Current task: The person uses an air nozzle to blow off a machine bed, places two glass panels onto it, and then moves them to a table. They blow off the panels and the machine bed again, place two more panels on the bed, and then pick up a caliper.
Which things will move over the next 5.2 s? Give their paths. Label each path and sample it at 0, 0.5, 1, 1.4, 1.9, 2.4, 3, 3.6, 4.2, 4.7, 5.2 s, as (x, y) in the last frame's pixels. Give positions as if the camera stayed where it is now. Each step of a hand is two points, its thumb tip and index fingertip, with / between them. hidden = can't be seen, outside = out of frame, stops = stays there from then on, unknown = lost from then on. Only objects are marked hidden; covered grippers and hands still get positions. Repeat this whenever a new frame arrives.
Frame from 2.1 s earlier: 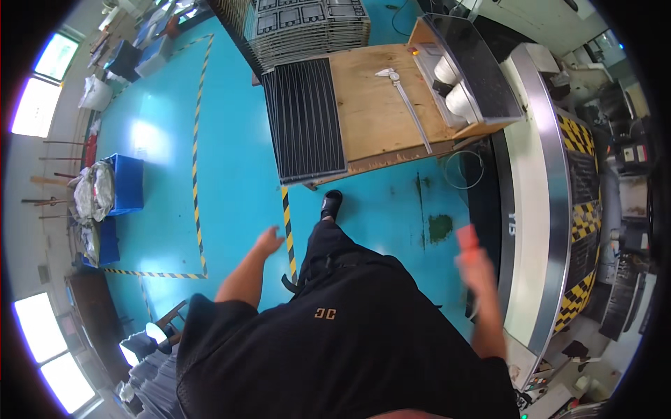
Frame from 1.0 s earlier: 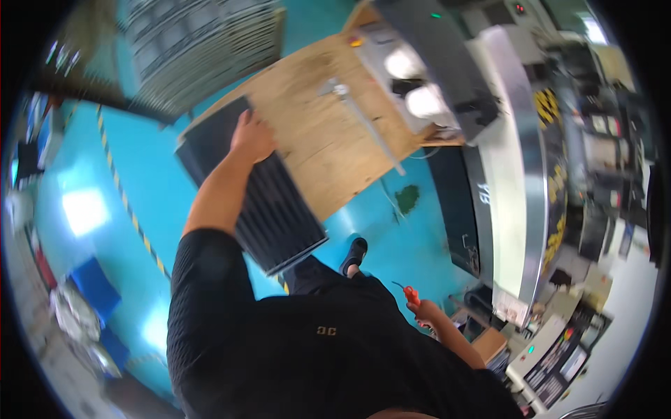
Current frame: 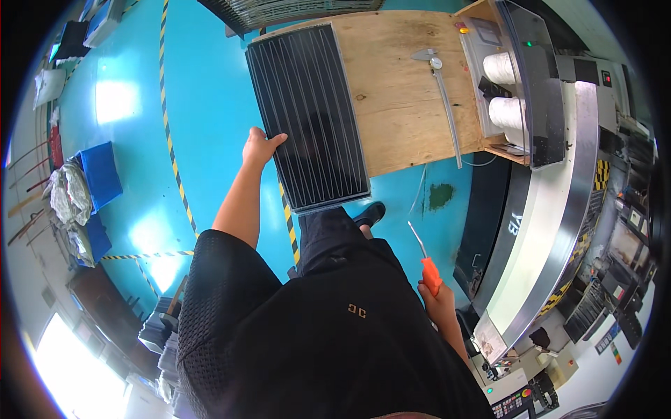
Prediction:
orange air blow gun: (431, 275) (521, 287) (475, 307) (499, 345) (526, 301) (586, 295) (613, 249) (592, 293) (547, 334) (549, 305) (559, 298)
left hand: (284, 137)/(260, 137) (323, 124)/(304, 93) (527, 165)/(530, 146) (494, 190)/(491, 175) (548, 162)/(548, 155) (544, 117)/(550, 101) unknown
right hand: (422, 284)/(425, 282) (504, 291)/(502, 281) (469, 315)/(470, 307) (500, 341)/(496, 336) (526, 306)/(520, 304) (582, 302)/(579, 306) (608, 261)/(608, 268) (588, 304)/(589, 309) (544, 331)/(541, 338) (544, 311)/(540, 316) (561, 287)/(555, 287)

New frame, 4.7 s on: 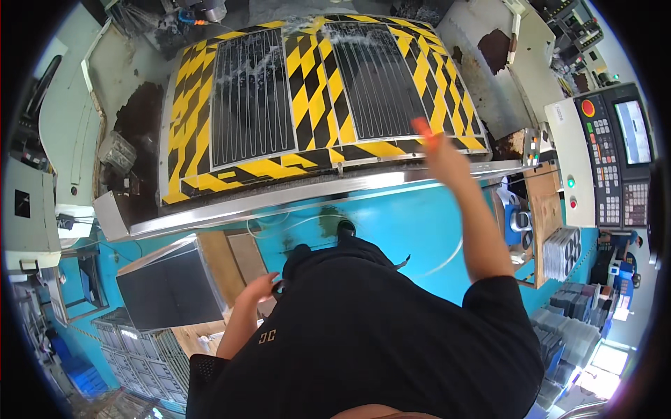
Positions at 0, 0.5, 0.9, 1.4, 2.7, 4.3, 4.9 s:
orange air blow gun: (425, 132) (422, 69) (368, 38) (406, 148) (308, 122) (287, 113) (436, 135)
left hand: (278, 278)/(276, 268) (287, 304)/(289, 302) (287, 310)/(291, 308) (280, 286)/(281, 285) (275, 294)/(277, 294) (275, 300)/(275, 291) (277, 283)/(274, 273)
right hand: (433, 151)/(445, 148) (397, 80)/(402, 88) (356, 57)/(371, 55) (410, 169)/(424, 158) (319, 138)/(333, 133) (308, 130)/(319, 124) (438, 152)/(447, 145)

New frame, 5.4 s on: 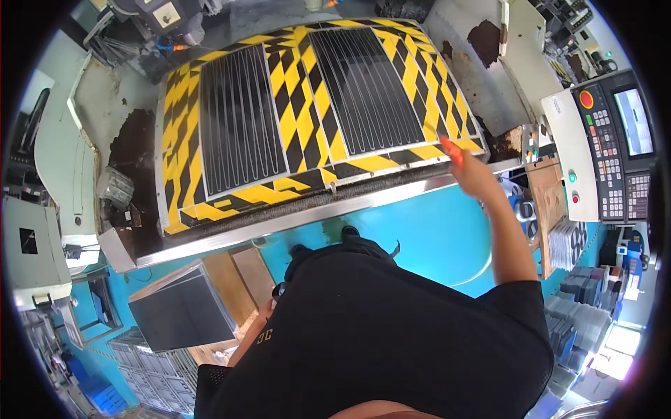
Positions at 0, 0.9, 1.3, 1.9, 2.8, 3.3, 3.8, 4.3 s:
orange air blow gun: (452, 152) (312, 66) (406, 157) (327, 92) (494, 165) stops
left hand: (284, 307)/(284, 288) (296, 304)/(291, 289) (290, 304)/(288, 291) (279, 306)/(275, 289) (302, 271)/(299, 254) (303, 232)/(306, 220) (212, 183)/(212, 183) (204, 180)/(210, 182)
right hand: (454, 165)/(460, 154) (317, 76)/(326, 72) (414, 172)/(422, 157) (338, 106)/(345, 101) (533, 141)/(539, 141) (422, 110)/(424, 107) (418, 113)/(424, 124) (421, 106)/(422, 110)

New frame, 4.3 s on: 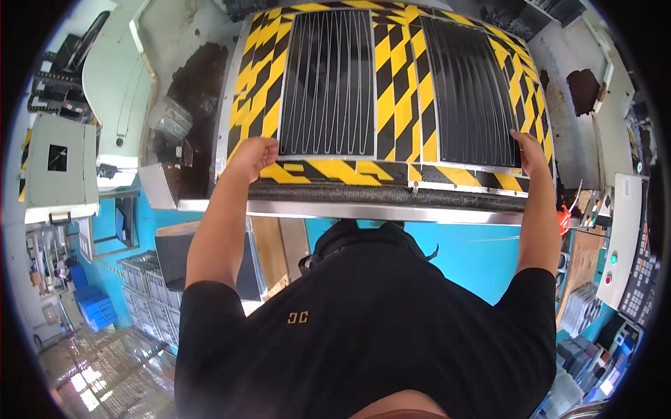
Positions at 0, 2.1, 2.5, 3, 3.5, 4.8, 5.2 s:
orange air blow gun: (563, 219) (339, 280) (256, 402) (302, 364) (324, 353) (430, 188) (391, 34)
black glass panel with cut lines: (328, 81) (250, 401) (245, 417) (271, 364) (267, 371) hidden hidden
black glass panel with cut lines: (470, 92) (286, 389) (286, 389) hidden hidden hidden hidden
left hand: (273, 139)/(278, 142) outside/(265, 414) outside (313, 380)/(314, 377) (273, 344)/(275, 343) (239, 264)/(220, 256) (240, 265)/(221, 256)
right hand: (514, 131)/(512, 134) (377, 261)/(373, 247) (268, 382)/(267, 370) (322, 354)/(328, 342) (348, 356)/(354, 347) (429, 204)/(448, 196) (386, 43)/(400, 61)

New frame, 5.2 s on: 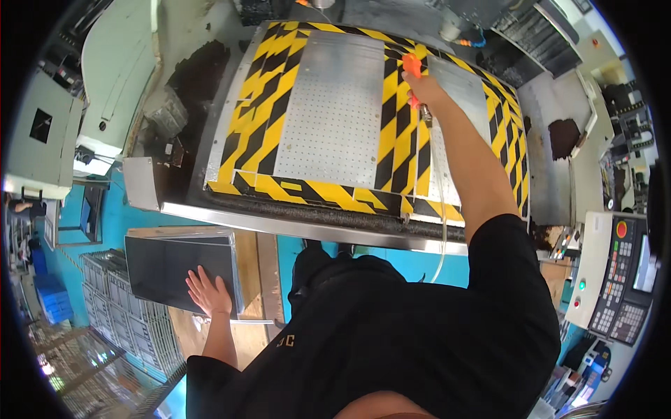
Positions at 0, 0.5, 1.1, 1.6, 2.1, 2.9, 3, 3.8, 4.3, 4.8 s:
orange air blow gun: (412, 71) (358, 61) (400, 243) (478, 257) (518, 243) (487, 104) (496, 127) (428, 195) (354, 86) (391, 106)
right hand: (400, 76)/(407, 95) (351, 75)/(358, 87) (414, 263)/(427, 250) (482, 276)/(496, 273) (513, 259)/(523, 261) (476, 116)/(482, 119) (486, 139)/(494, 142) (433, 208)/(446, 205) (358, 97)/(370, 101) (389, 119)/(400, 123)

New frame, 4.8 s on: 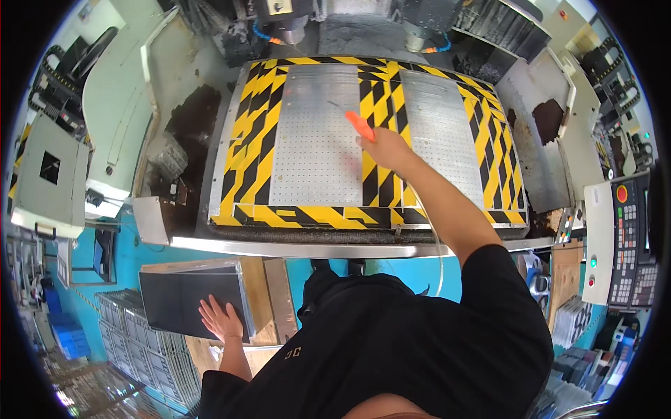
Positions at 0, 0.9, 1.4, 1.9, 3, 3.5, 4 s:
orange air blow gun: (361, 126) (351, 112) (442, 123) (485, 197) (515, 248) stops
plain glossy black glass panels: (192, 303) (192, 303) (192, 303) (192, 303) (304, 209) (332, 186) (179, 330)
right hand: (365, 138)/(377, 141) (352, 130)/(367, 130) (440, 141)/(440, 144) (474, 214)/(477, 212) (375, 246)/(366, 225) (407, 240)/(400, 223) (478, 266)/(483, 264)

